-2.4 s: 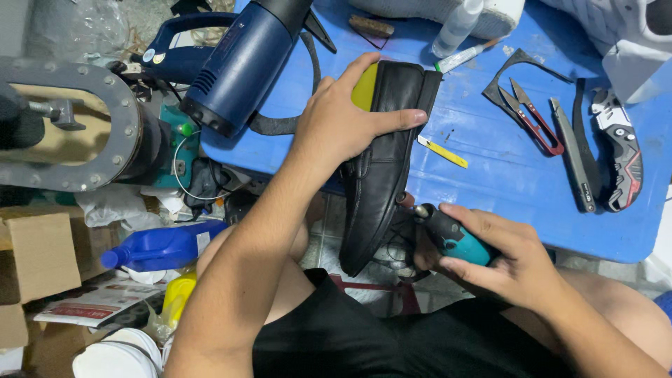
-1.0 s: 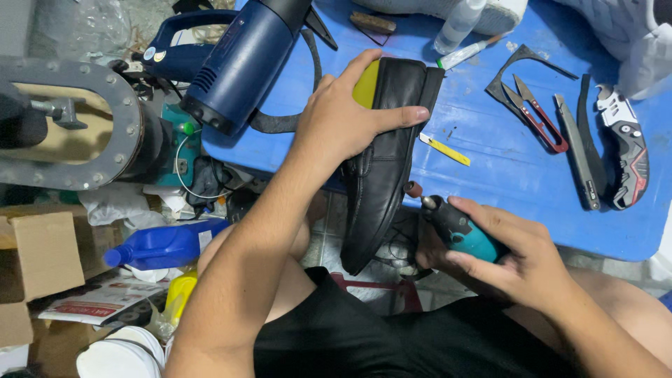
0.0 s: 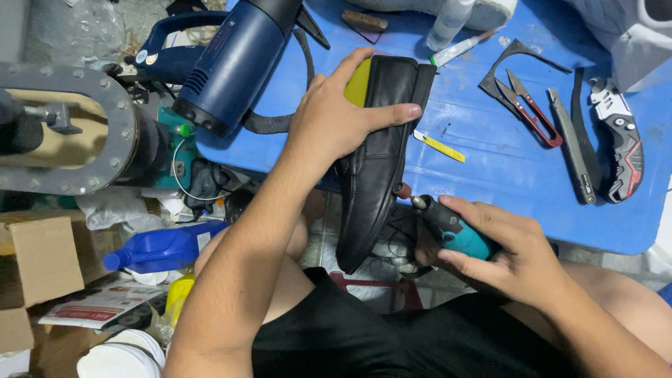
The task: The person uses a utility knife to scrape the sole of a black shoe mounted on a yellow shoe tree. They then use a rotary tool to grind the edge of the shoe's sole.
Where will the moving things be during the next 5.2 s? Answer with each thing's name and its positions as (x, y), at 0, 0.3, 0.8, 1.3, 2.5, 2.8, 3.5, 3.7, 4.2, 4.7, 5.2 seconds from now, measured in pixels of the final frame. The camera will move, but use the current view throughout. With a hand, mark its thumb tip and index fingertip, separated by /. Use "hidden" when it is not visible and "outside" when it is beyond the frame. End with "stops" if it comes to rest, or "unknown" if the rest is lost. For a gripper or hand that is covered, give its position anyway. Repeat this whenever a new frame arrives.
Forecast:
teal and black rotary tool: (455, 231) (454, 234) (456, 237) (454, 238) (459, 239) (459, 243) (458, 239) (462, 235) (455, 243) (455, 249) (454, 249)
right hand: (448, 261)/(448, 201) (448, 264)/(448, 206) (447, 266)/(447, 208) (446, 268)/(446, 211) (452, 267)/(451, 209) (451, 269)/(449, 212) (452, 266)/(449, 209) (453, 263)/(453, 204) (448, 267)/(446, 211) stops

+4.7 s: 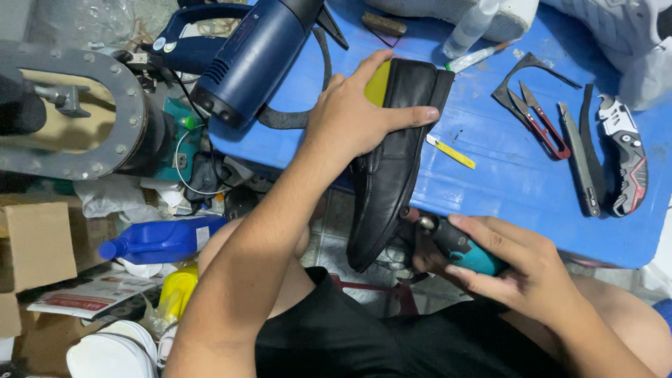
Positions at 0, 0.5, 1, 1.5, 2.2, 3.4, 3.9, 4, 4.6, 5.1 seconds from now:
black leather shoe with yellow shoe tree: (392, 155) (391, 155) (392, 154) (392, 155) (392, 155) (391, 155) (396, 154) (400, 151) (404, 145) (403, 144)
teal and black rotary tool: (465, 249) (464, 249) (461, 251) (463, 246) (473, 232) (461, 253) (498, 238) (496, 239) (488, 237) (487, 238)
left hand: (435, 123)/(387, 48) (434, 124)/(387, 50) (433, 123)/(387, 48) (432, 125)/(386, 49) (434, 124)/(388, 49) (433, 126)/(386, 49) (433, 116)/(383, 51) (432, 107)/(375, 47) (434, 102)/(372, 42) (432, 102)/(371, 41)
right hand: (457, 272)/(456, 216) (457, 273)/(456, 216) (453, 274)/(453, 217) (456, 271)/(456, 215) (462, 258)/(467, 203) (454, 277)/(453, 220) (485, 264)/(495, 205) (487, 265)/(495, 208) (480, 263)/(481, 205) (478, 267)/(477, 208)

